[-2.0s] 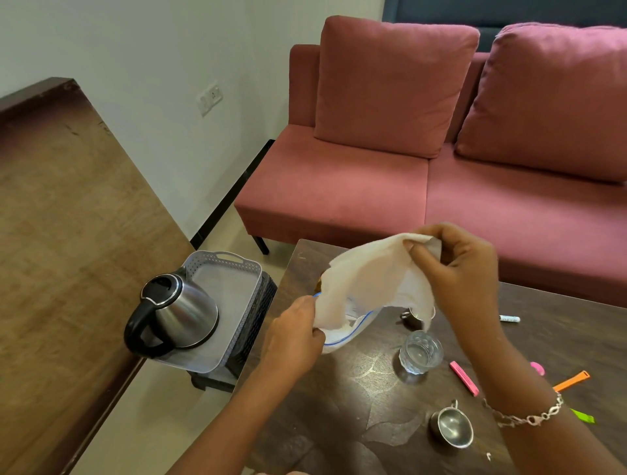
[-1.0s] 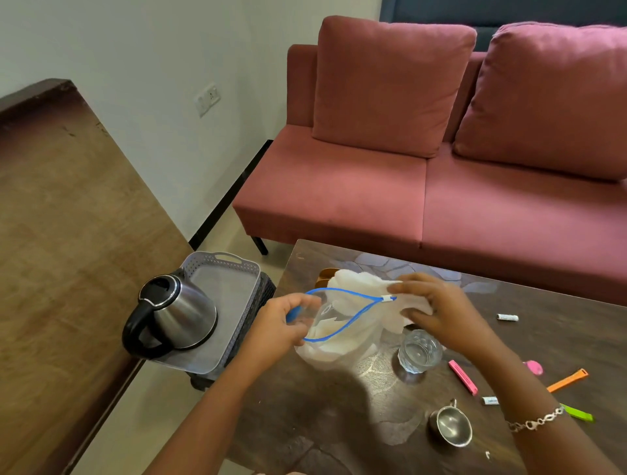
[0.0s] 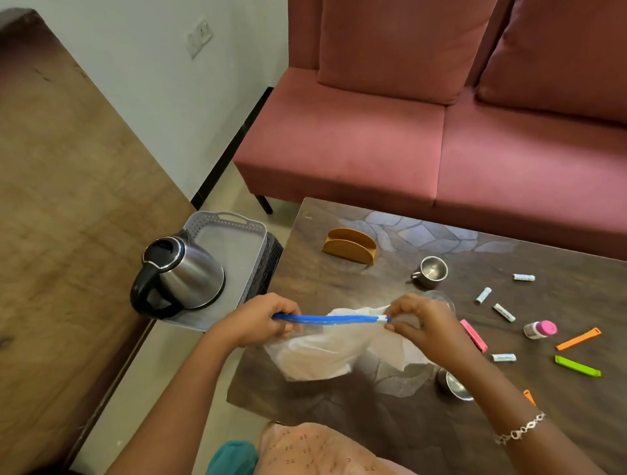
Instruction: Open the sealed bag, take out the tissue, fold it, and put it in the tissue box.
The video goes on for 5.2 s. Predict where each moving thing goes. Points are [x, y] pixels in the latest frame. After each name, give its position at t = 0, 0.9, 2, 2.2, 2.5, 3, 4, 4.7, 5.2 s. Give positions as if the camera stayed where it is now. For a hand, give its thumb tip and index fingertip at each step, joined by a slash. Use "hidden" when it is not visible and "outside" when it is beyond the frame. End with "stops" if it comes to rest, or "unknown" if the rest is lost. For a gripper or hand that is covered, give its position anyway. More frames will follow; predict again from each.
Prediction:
white paper tissue: [395, 345] [375, 306] [372, 278] [377, 277] [387, 251] [392, 260] [393, 344] [392, 334] [386, 335]
clear zip bag with blue seal: [323, 345] [308, 324] [322, 328] stops
left hand: [291, 326]/[298, 333] [293, 280]/[301, 272] [338, 269]/[339, 249] [342, 255]/[343, 234] [386, 278]/[390, 256] [349, 249]/[337, 238] [360, 314]/[357, 312] [356, 338]/[354, 337] [359, 324]/[358, 318]
right hand: [387, 322]/[384, 316] [402, 299]/[389, 293] [396, 262]/[392, 228] [400, 265]/[398, 234] [395, 246]/[393, 236] [418, 241]/[408, 243] [417, 336]/[413, 337] [427, 358]/[422, 351] [409, 315]/[405, 310]

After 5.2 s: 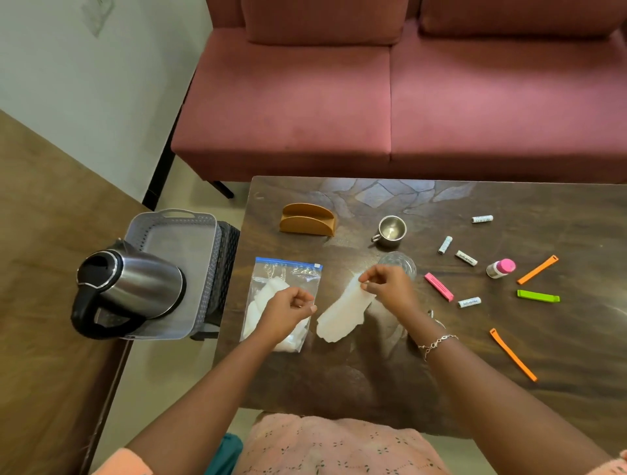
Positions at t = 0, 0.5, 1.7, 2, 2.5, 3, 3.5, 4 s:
white paper tissue: [345, 310] [309, 264] [251, 157] [247, 249] [248, 252] [291, 207] [251, 198] [274, 202]
left hand: [315, 306]/[313, 300] [308, 251]/[302, 235] [222, 220]/[276, 227] [212, 210]/[288, 214] [244, 209]/[275, 214] [238, 215]/[248, 208] [198, 175]/[208, 164] [217, 215]/[208, 203]
right hand: [365, 286]/[360, 282] [315, 242]/[302, 230] [280, 144]/[281, 144] [277, 283]/[277, 288] [268, 255]/[263, 254] [282, 138]/[281, 139] [312, 197]/[294, 181] [330, 200]/[328, 189]

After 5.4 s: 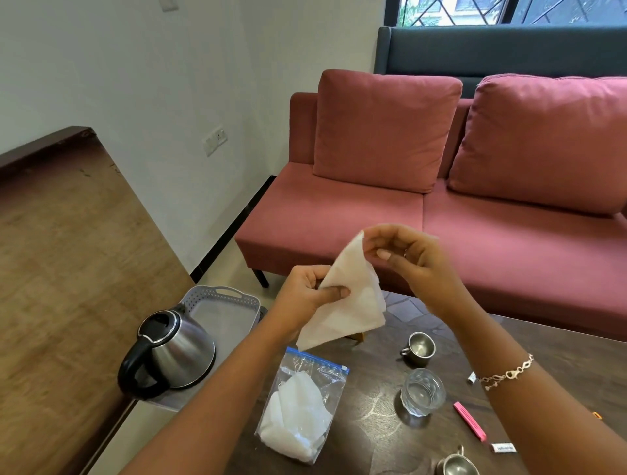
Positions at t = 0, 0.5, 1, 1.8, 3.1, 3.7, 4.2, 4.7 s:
white paper tissue: [349, 299] [337, 298] [339, 292] [341, 319] [333, 323] [335, 352] [335, 371] [346, 385]
clear zip bag with blue seal: [300, 406] [300, 406] [300, 406] [300, 406] [300, 406] [302, 407] [283, 422] [278, 426]
wooden tissue holder: [357, 337] [357, 337] [357, 337] [357, 337] [332, 326] [335, 353] [337, 374] [348, 389]
left hand: [347, 290]/[353, 281] [334, 288]/[330, 276] [308, 285]/[306, 273] [314, 293]/[316, 296] [310, 389]/[311, 364] [286, 398]/[272, 392] [258, 415]/[260, 412] [263, 405]/[250, 395]
right hand: [373, 255]/[362, 236] [352, 301]/[354, 287] [359, 281]/[352, 274] [353, 309]/[347, 302] [340, 317]/[341, 304] [346, 349]/[347, 333] [352, 367]/[351, 351] [364, 380]/[359, 363]

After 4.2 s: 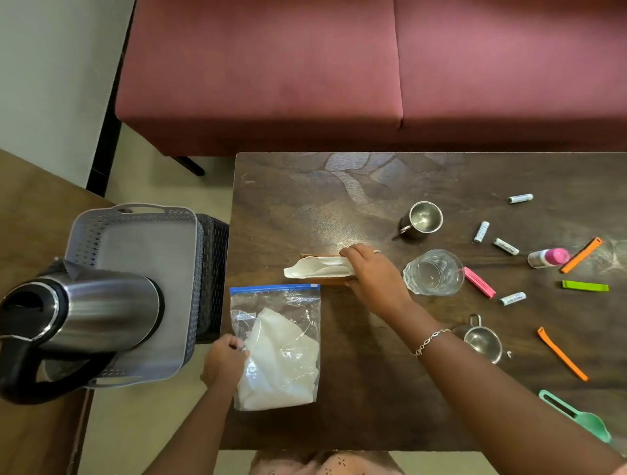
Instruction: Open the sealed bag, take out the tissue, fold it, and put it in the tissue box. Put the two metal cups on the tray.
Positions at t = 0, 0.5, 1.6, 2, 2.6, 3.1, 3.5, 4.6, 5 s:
white paper tissue: [320, 267] [334, 276] [332, 275] [361, 278] stops
wooden tissue holder: [326, 275] [340, 284] [338, 284] [359, 286] stops
small metal cup: [422, 219] [422, 219] [422, 219] [422, 219] [422, 219] [422, 219] [423, 218] [403, 192] [291, 198]
small metal cup: [482, 344] [482, 344] [482, 344] [482, 344] [482, 344] [482, 344] [478, 347] [537, 285] [387, 235]
left hand: [244, 351]/[245, 351] [247, 340]/[226, 332] [286, 332]/[264, 305] [336, 334]/[304, 290] [396, 311]/[375, 264] [394, 243]/[383, 233] [405, 223]/[394, 215] [399, 213]/[401, 218] [288, 221]/[287, 226]
right hand: [350, 275]/[343, 254] [364, 281]/[355, 262] [355, 295]/[358, 256] [396, 308]/[408, 259] [506, 306]/[498, 283] [494, 315]/[469, 309] [488, 328]/[476, 324] [518, 317]/[514, 323] [375, 268]/[365, 275]

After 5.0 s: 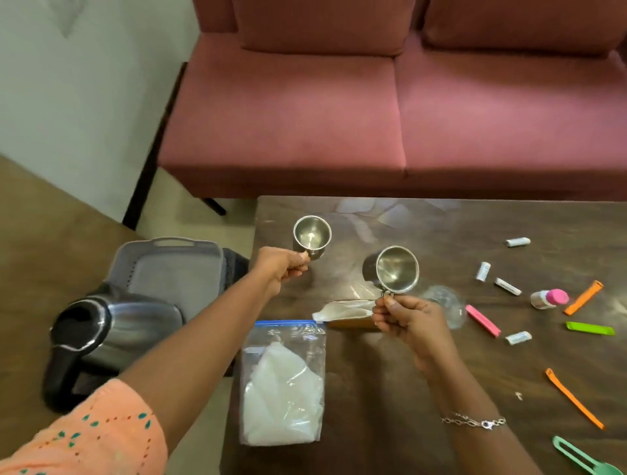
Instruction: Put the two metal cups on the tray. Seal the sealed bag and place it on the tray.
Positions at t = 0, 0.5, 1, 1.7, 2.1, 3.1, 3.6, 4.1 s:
small metal cup: [312, 236] [161, 218] [114, 245] [132, 256] [131, 258] [140, 263] stops
small metal cup: [394, 269] [230, 243] [175, 253] [172, 260] stops
left hand: [308, 256]/[307, 259] [154, 238]/[154, 240] [117, 266]/[116, 267] [140, 275]/[135, 275] [138, 280]/[134, 277] [114, 265]/[113, 252] [247, 342]/[245, 320] [295, 411]/[275, 362]
right hand: [384, 299]/[375, 304] [224, 271]/[215, 275] [168, 276]/[165, 278] [168, 280]/[164, 281] [167, 279]/[163, 279] [198, 265]/[198, 265] [306, 301]/[305, 298] [315, 400]/[330, 368]

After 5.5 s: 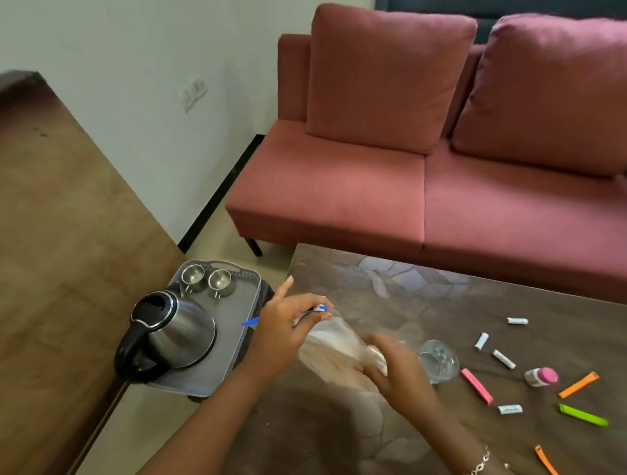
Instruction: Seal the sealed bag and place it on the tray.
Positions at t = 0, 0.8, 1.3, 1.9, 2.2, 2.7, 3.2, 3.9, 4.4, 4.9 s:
clear zip bag with blue seal: [333, 351] [363, 372] [367, 351] [376, 356] [384, 347] [411, 300] [409, 237] [406, 169] [414, 185] [366, 248]
left hand: [328, 309]/[332, 307] [372, 306]/[369, 310] [386, 308]/[374, 315] [388, 311]/[383, 311] [382, 301]/[362, 314] [340, 281]/[327, 291] [357, 224]/[358, 214] [331, 122]/[323, 120] [351, 154]/[355, 127] [338, 178]/[342, 181]
right hand: [356, 354]/[355, 338] [371, 303]/[372, 311] [389, 295]/[387, 306] [386, 306]/[385, 308] [422, 280]/[417, 283] [483, 230]/[488, 239] [542, 120]/[531, 132] [483, 149]/[546, 104] [477, 162]/[487, 133] [386, 265]/[377, 180]

